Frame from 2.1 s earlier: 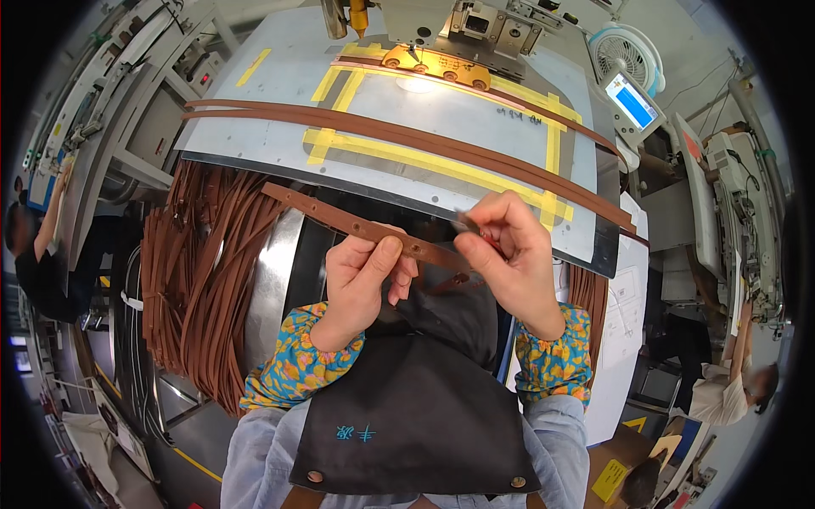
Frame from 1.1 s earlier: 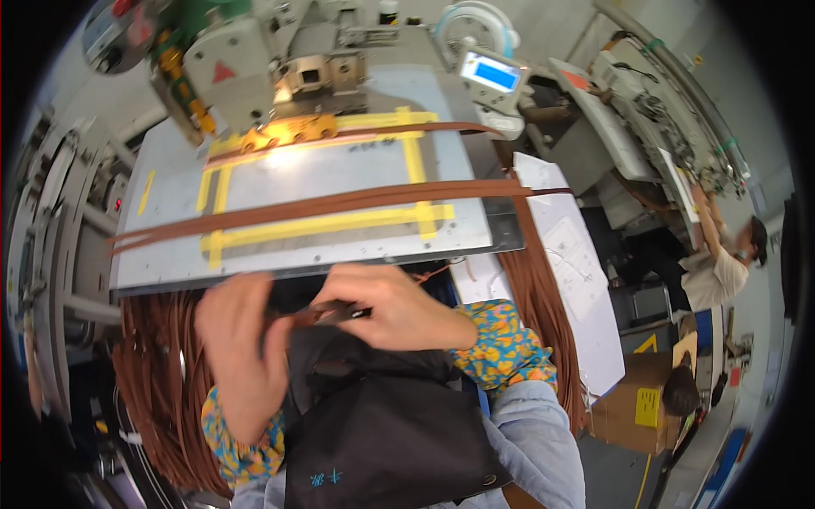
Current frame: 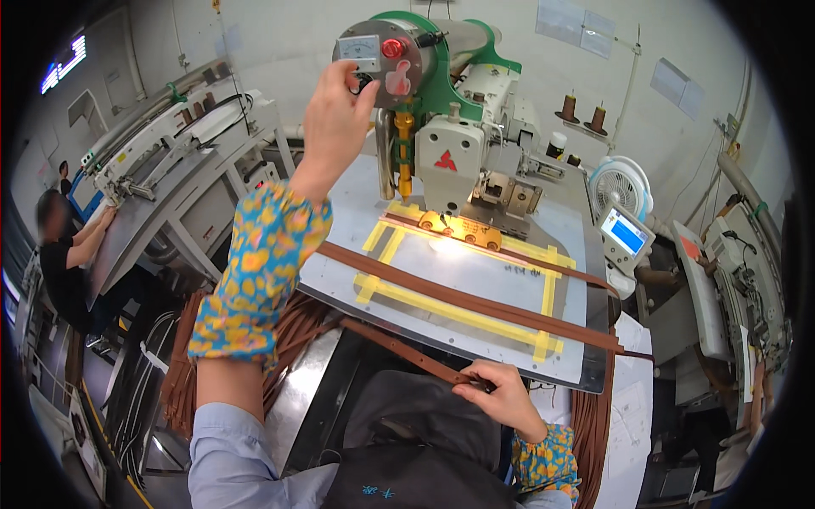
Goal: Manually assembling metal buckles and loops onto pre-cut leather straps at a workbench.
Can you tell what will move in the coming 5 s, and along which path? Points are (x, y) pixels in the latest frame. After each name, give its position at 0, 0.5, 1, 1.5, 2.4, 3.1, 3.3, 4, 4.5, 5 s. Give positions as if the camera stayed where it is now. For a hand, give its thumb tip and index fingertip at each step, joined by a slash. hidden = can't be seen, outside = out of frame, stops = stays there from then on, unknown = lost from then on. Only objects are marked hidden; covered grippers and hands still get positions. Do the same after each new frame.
brown strap with punched holes: (420, 360) (426, 367) (444, 363) (444, 377) (448, 378) stops
metal thread snips on orange cord: (479, 382) (477, 383) (484, 375) (481, 384) (461, 391) stops
left hand: (376, 88)/(358, 73) (399, 54)/(407, 37) (432, 340)/(435, 328) (431, 383)/(440, 371) (436, 396)/(440, 387) (438, 402)/(442, 394) (438, 394)/(443, 385) stops
right hand: (452, 390)/(460, 379) (452, 391)/(457, 379) (458, 382)/(463, 367) (464, 392)/(480, 369) (458, 399)/(468, 384) (454, 402)/(460, 394) stops

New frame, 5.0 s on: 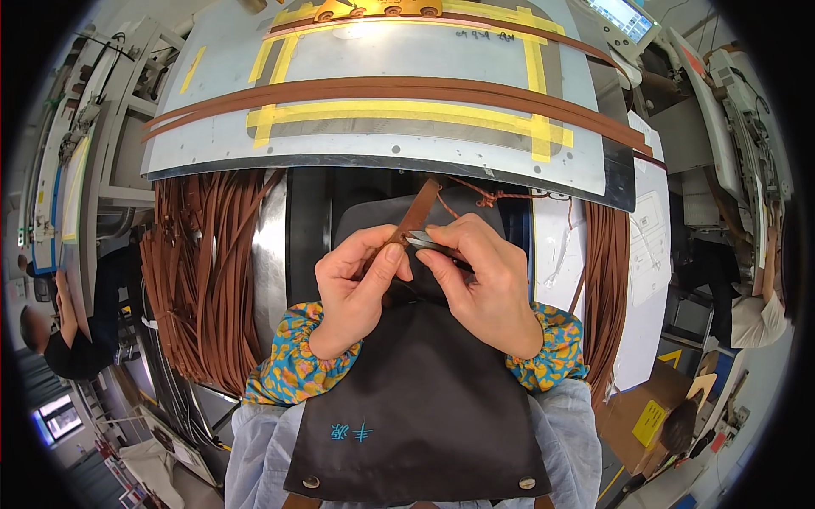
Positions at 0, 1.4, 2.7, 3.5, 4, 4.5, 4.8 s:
brown strap with punched holes: (410, 224) (419, 229) (414, 227) (405, 240) (406, 238) stops
metal thread snips on orange cord: (436, 247) (478, 227) (489, 257) (462, 234) (452, 236) (436, 247) (436, 246)
left hand: (394, 251)/(404, 233) (402, 247)/(411, 250) (400, 238)/(414, 227) (384, 237)/(390, 242) (397, 247)/(403, 238) stops
right hand: (427, 251)/(436, 239) (425, 237)/(424, 208) (442, 258)/(446, 252) (429, 236)/(421, 227) (436, 254)/(449, 215) (435, 261)/(441, 232) (436, 260)/(444, 233)

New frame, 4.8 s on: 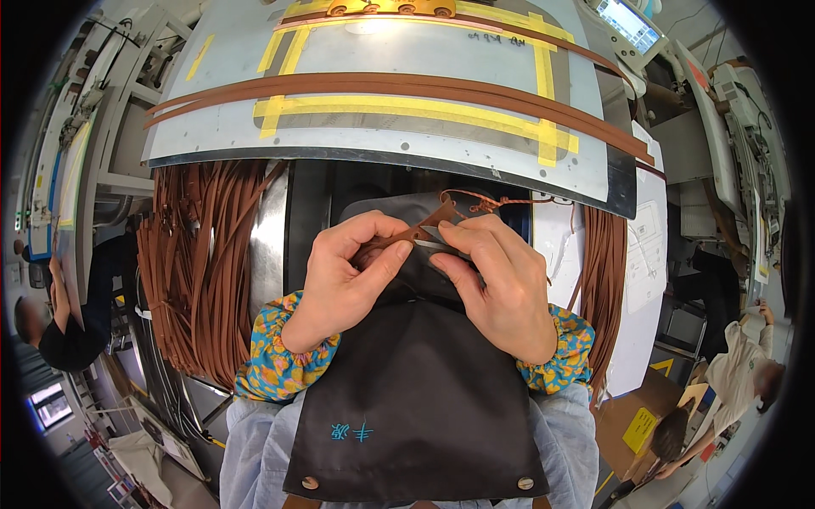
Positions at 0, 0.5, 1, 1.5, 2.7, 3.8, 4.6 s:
metal thread snips on orange cord: (443, 243) (434, 239) (439, 248) (445, 247) (434, 254) (477, 229) (472, 236)
right hand: (441, 258)/(452, 231) (441, 250)/(449, 231) (425, 251)/(434, 236) (435, 256)/(448, 240) (418, 262)/(431, 253) (425, 229)/(434, 237) (431, 229)/(438, 227)

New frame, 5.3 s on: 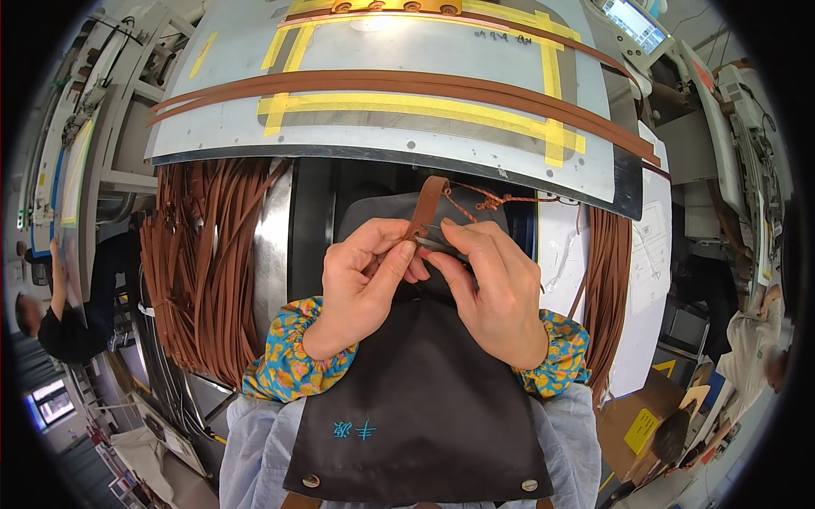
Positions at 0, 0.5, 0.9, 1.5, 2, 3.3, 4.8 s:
metal thread snips on orange cord: (444, 246) (442, 246) (425, 244) (437, 246) (429, 243) (441, 244) (468, 226)
left hand: (407, 244)/(420, 226) (411, 245)/(416, 237) (406, 248)/(412, 240) (403, 244)/(416, 232) (406, 246)/(413, 236) (409, 245)/(418, 234) (405, 243)/(420, 245)
right hand: (437, 255)/(452, 226) (437, 250)/(446, 230) (431, 247)/(440, 233) (430, 251)/(440, 235) (429, 250)/(438, 234) (428, 248)/(444, 237) (428, 224)/(436, 234)

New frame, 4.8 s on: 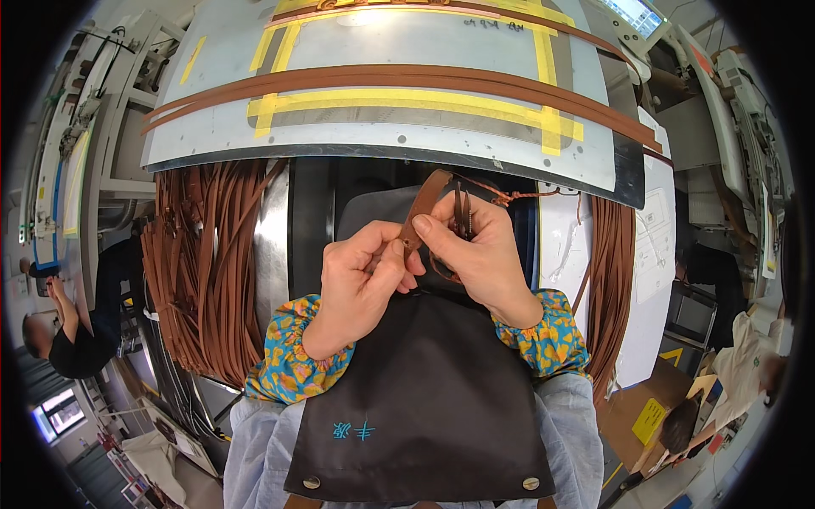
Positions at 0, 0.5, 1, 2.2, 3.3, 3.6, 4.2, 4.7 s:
brown strap with punched holes: (413, 229) (408, 232) (388, 229) (390, 220) (382, 213) (384, 211) (372, 206) (373, 211)
metal thread snips on orange cord: (462, 220) (461, 210) (435, 198) (460, 236) (422, 226) (423, 226) (414, 221) (422, 227)
left hand: (398, 240)/(415, 242) (390, 235)/(417, 237) (378, 238)/(393, 237) (366, 206)/(380, 232) (367, 212)/(383, 232) (367, 212)/(384, 231) (368, 216)/(376, 237) (372, 219)/(379, 242)
right hand: (421, 220)/(430, 230) (421, 213)/(430, 227) (390, 212)/(405, 222) (413, 255)/(419, 237) (422, 242)/(429, 213) (423, 240)/(429, 212) (412, 234)/(421, 210) (410, 232)/(420, 221)

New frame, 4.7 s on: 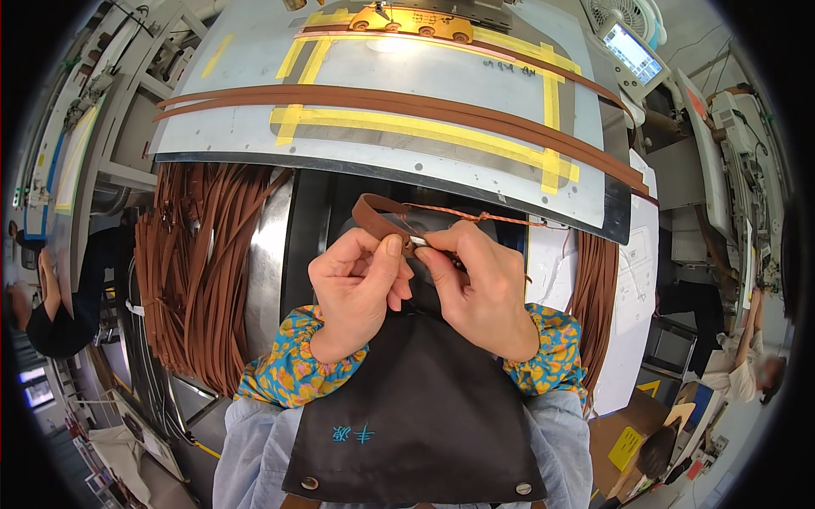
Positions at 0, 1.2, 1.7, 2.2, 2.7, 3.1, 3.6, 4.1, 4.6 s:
brown strap with punched holes: (392, 229) (396, 229) (398, 231) (401, 231) (402, 230) (403, 230) (405, 230) (409, 236) (410, 237)
right hand: (424, 252)/(435, 243) (433, 256)/(444, 242) (432, 255)/(441, 239) (431, 254)/(445, 246) stops

